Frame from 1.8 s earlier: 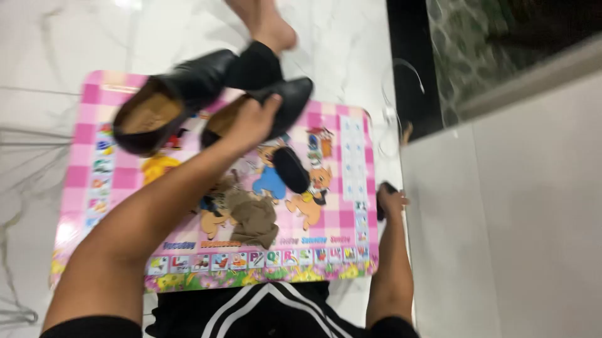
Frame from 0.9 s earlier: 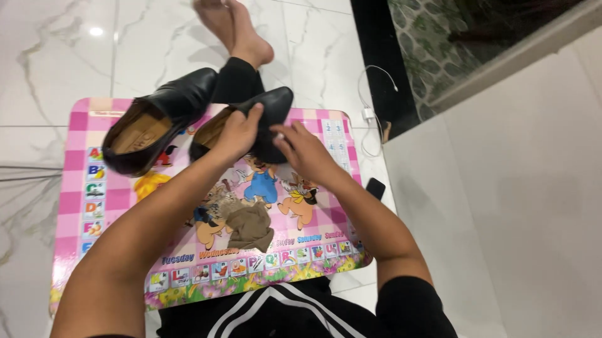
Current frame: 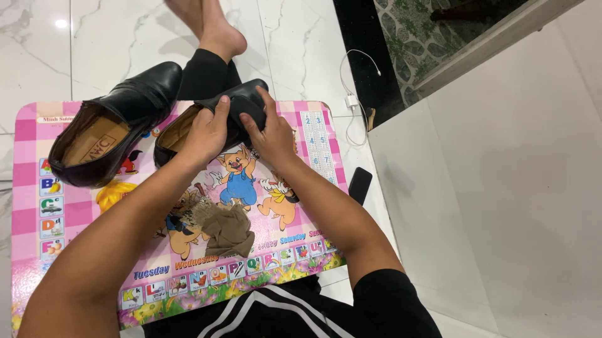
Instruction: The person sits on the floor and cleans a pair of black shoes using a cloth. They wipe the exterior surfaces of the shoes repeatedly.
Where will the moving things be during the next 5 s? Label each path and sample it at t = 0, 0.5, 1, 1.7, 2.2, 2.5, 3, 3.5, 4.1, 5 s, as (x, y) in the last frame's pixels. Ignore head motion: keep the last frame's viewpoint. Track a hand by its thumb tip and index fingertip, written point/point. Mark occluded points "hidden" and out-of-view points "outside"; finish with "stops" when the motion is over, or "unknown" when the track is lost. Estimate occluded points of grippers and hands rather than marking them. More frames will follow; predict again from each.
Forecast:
black oval shoe brush: (252, 112) (256, 106) (253, 109) (251, 109) (251, 109) (251, 109) (252, 111) (260, 101) (407, 13) (247, 111)
right hand: (241, 116)/(257, 88) (251, 109)/(269, 100) (244, 119)/(260, 99) (241, 121)/(256, 93) (241, 121)/(255, 93) (242, 122)/(254, 94) (242, 122)/(256, 93) (250, 112)/(265, 86) outside (237, 125)/(245, 90)

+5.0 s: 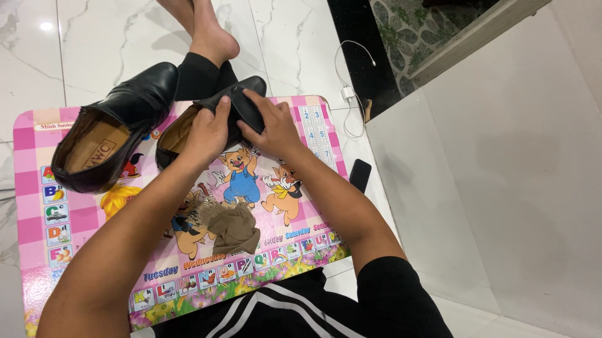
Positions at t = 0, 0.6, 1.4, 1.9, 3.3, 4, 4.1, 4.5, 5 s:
black oval shoe brush: (247, 110) (253, 97) (256, 99) (262, 95) (255, 106) (255, 103) (251, 111) (250, 110) (253, 104)
right hand: (238, 124)/(245, 89) (248, 108)/(256, 79) (250, 111)/(258, 80) (255, 105)/(264, 78) (253, 125)/(257, 89) (251, 118)/(256, 85) (248, 126)/(251, 91) (248, 125)/(250, 93) (249, 120)/(255, 86)

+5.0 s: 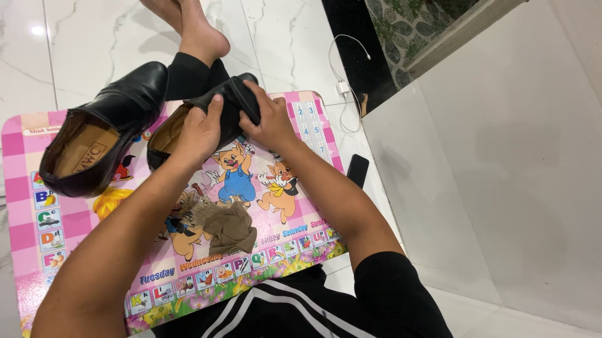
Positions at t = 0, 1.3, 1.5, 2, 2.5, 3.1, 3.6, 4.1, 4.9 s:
black oval shoe brush: (245, 100) (244, 99) (243, 100) (242, 97) (234, 110) (247, 99) (234, 110) stops
left hand: (221, 95)/(222, 115) (221, 95)/(222, 115) (222, 94)/(222, 115) (209, 102)/(218, 116) (210, 98)/(221, 118) (214, 99)/(223, 118) stops
right hand: (241, 116)/(245, 82) (240, 115)/(245, 82) (240, 115)/(244, 82) (237, 111)/(244, 80) (232, 124)/(233, 94) (242, 112)/(247, 81) (232, 126)/(236, 93) stops

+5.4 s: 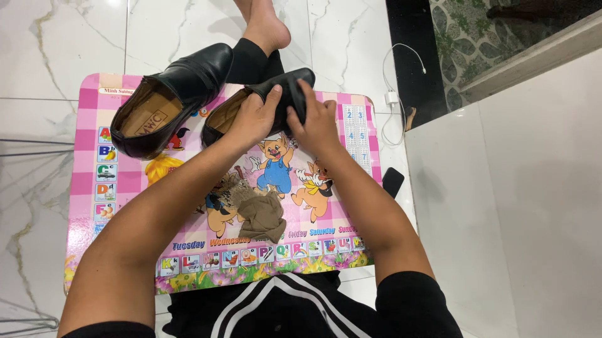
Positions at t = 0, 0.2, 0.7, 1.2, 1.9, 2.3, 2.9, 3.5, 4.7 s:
black oval shoe brush: (296, 99) (295, 100) (289, 102) (296, 98) (292, 100) (294, 98) (294, 100) (313, 120) (333, 127)
left hand: (280, 88)/(278, 105) (280, 87)/(277, 104) (281, 87)/(279, 105) (281, 88)/(278, 106) (280, 88)/(280, 105) (282, 88)/(280, 106) (282, 88)/(280, 105) (281, 89)/(276, 108) (279, 89)/(272, 120)
right hand: (290, 110)/(299, 81) (289, 113)/(299, 83) (285, 115)/(294, 83) (289, 110)/(300, 79) (286, 113)/(296, 82) (289, 110)/(300, 81) (286, 112)/(297, 81) (321, 89)/(330, 74) outside/(575, 65)

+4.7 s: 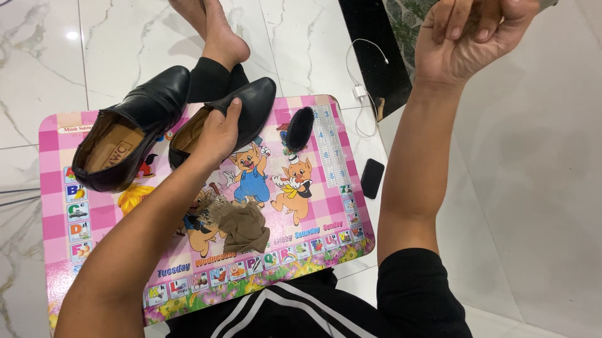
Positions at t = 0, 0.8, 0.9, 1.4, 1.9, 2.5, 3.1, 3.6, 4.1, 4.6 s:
black leather shoe: (224, 119) (218, 118) (216, 119) (218, 119) (218, 119) (217, 119) (217, 120) (217, 120) (218, 120) (214, 129)
black oval shoe brush: (299, 129) (299, 129) (293, 128) (280, 100) (249, 97) (252, 100) (250, 104) (254, 102) (255, 101) (247, 105)
left hand: (234, 101)/(235, 132) (232, 99)/(236, 117) (231, 99)/(236, 119) (234, 101)/(240, 118) (235, 99)/(240, 121) (235, 100)/(239, 119) (234, 100)/(238, 118) (234, 100)/(238, 118) (234, 100)/(239, 118) (234, 103)/(240, 123)
right hand: outside/(495, 34) (292, 91)/(307, 91) (282, 110)/(304, 101) (275, 94)/(280, 84) (253, 122)/(254, 83) (247, 117)/(253, 81) (247, 122)/(253, 87) (251, 118)/(255, 83) (252, 117)/(257, 82) (249, 123)/(250, 85)

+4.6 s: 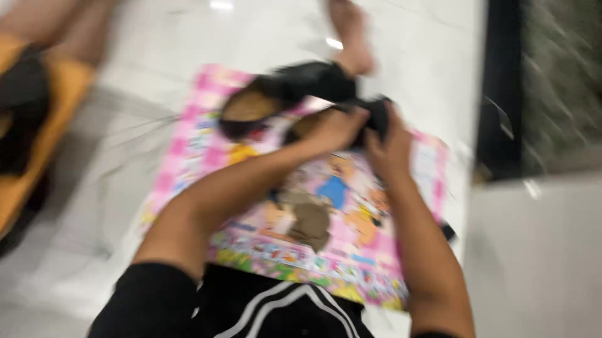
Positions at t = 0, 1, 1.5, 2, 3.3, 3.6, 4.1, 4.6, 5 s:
black oval shoe brush: (378, 119) (371, 129) (373, 128) (366, 128) (366, 130) (364, 129) (370, 129) (372, 131) (389, 122)
left hand: (366, 113)/(356, 131) (359, 120)/(355, 147) (357, 119)/(355, 142) (358, 119)/(355, 142) (355, 118)/(355, 142) (355, 117)/(355, 142) (359, 119)/(358, 141) (358, 133)/(359, 140) (371, 133)/(370, 138)
right hand: (369, 135)/(387, 103) (370, 139)/(382, 112) (370, 137)/(383, 111) (364, 138)/(375, 108) (366, 138)/(374, 112) (363, 137)/(373, 110) (371, 138)/(379, 112) (371, 141)/(382, 114) (382, 133)/(396, 109)

